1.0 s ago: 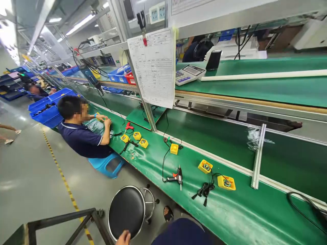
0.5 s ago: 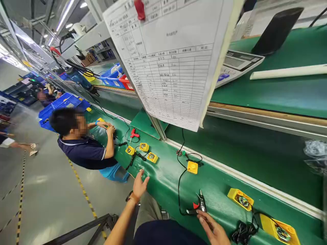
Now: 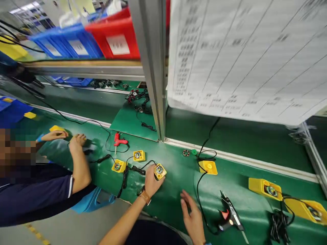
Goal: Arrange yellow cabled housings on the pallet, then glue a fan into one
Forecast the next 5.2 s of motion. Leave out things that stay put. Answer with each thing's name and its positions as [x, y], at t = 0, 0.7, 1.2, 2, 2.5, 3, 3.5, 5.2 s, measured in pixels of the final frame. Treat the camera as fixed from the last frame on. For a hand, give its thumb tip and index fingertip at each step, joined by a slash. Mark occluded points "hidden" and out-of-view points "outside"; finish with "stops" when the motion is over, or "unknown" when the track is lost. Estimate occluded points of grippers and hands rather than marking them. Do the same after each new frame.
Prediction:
yellow cabled housing: [160, 171] [169, 197] hidden hidden [173, 198] [169, 221] [170, 233] hidden
yellow cabled housing: [139, 156] [139, 156] [138, 159] [165, 180] [167, 186] [163, 201] [164, 211] hidden
yellow cabled housing: [119, 165] [117, 166] [133, 172] [160, 182] [155, 186] [129, 173] [112, 227] hidden
left hand: [162, 177]/[157, 167] [135, 178]/[130, 167] unknown
right hand: [182, 200]/[180, 191] [165, 191]/[170, 180] [142, 168]/[138, 159] [167, 189]/[167, 184] [168, 191]/[170, 188] [167, 207]/[171, 202] [169, 216]/[173, 208] unknown

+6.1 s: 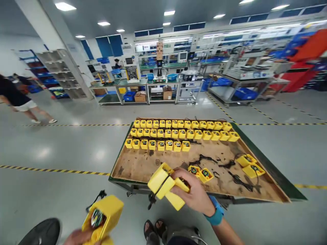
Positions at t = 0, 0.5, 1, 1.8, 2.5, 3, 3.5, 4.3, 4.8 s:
yellow cabled housing: [178, 194] [173, 164] [151, 164] [155, 166] stops
yellow cabled housing: [161, 180] [169, 155] [159, 156] [148, 157] [148, 157] [148, 157] [148, 157] [148, 157] [151, 156]
yellow cabled housing: hidden [140, 163] [133, 165] [130, 163] [126, 165] hidden hidden hidden [122, 159]
yellow cabled housing: hidden [149, 156] [141, 164] [138, 161] [136, 166] [137, 166] [137, 166] [130, 163] [129, 161]
right hand: [170, 188]/[172, 183] [173, 157]/[177, 158] [153, 169]/[153, 169] [137, 165]/[139, 155] [137, 170]/[134, 161] [149, 153]/[149, 151] [146, 153]/[148, 151] [140, 153]/[135, 148] [156, 175]/[156, 163]

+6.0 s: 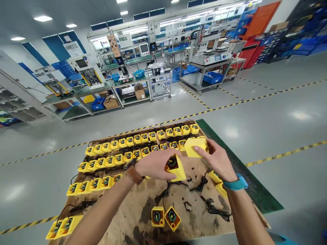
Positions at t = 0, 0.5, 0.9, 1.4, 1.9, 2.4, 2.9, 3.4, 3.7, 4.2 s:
yellow cabled housing: [196, 146] [171, 168] stops
yellow cabled housing: [175, 168] [161, 169] stops
yellow cabled housing: [215, 176] [215, 176] [215, 176] [215, 176] [222, 175] [212, 184] [195, 186] [182, 168] [180, 168] [179, 166]
yellow cabled housing: [222, 190] [222, 190] [222, 190] [226, 188] [229, 205] [242, 188] [210, 190] [195, 169] [191, 166] [191, 165]
left hand: [175, 176]/[183, 157] [159, 174]/[165, 163] [161, 175]/[164, 163] [202, 190]/[205, 179] [225, 179]/[221, 167] [212, 181]/[221, 182] [195, 193]/[200, 177] [183, 171]/[185, 161] [179, 170]/[180, 160] [184, 176]/[187, 164]
right hand: [193, 146]/[197, 139] [170, 174]/[169, 164] [169, 175]/[165, 160] [228, 183]/[226, 175] [234, 204]/[241, 201] [250, 186]/[255, 187] [206, 192]/[215, 183] [200, 175]/[193, 163] [198, 173]/[194, 160] [200, 156]/[194, 152]

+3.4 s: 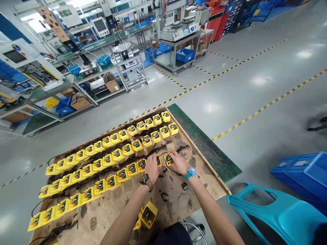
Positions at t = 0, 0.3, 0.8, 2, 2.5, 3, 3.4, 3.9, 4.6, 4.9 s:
yellow cabled housing: hidden hidden hidden [134, 218] [135, 220] [133, 220] [133, 216] [133, 226] [138, 219] [139, 218]
yellow cabled housing: [169, 159] [165, 157] stops
left hand: [157, 165]/[158, 155] [154, 164]/[154, 154] [158, 169]/[159, 157] [133, 216]/[133, 200] [130, 228]/[138, 211] [136, 230]/[130, 208] [132, 219]/[134, 204] [132, 232]/[137, 214] [147, 232]/[144, 209] [148, 227]/[144, 207]
right hand: [172, 165]/[165, 154] [171, 163]/[166, 151] [170, 146]/[165, 143] [152, 216]/[150, 193] [143, 221]/[147, 204] [147, 225]/[148, 197] [147, 220]/[147, 198] [149, 223]/[149, 201] [149, 185]/[152, 178] [150, 178]/[156, 179]

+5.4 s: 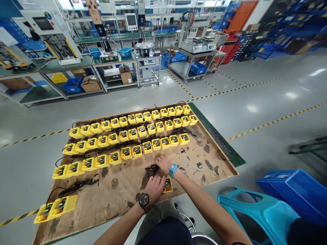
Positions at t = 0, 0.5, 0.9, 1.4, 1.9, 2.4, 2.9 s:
yellow cabled housing: [167, 184] [215, 179] [222, 163] [219, 161] [203, 141] [201, 137] [201, 135]
left hand: [168, 193]/[165, 177] [216, 190]/[211, 171] [226, 171]/[218, 157] [220, 163]/[215, 155] [206, 146]/[200, 137] [198, 143]/[195, 133] [187, 144]/[185, 132]
right hand: [157, 168]/[156, 165] [205, 151]/[201, 151] [207, 137]/[205, 141] [203, 133]/[203, 136] [191, 129]/[191, 128] [206, 142]/[197, 133] [202, 142]/[194, 130]

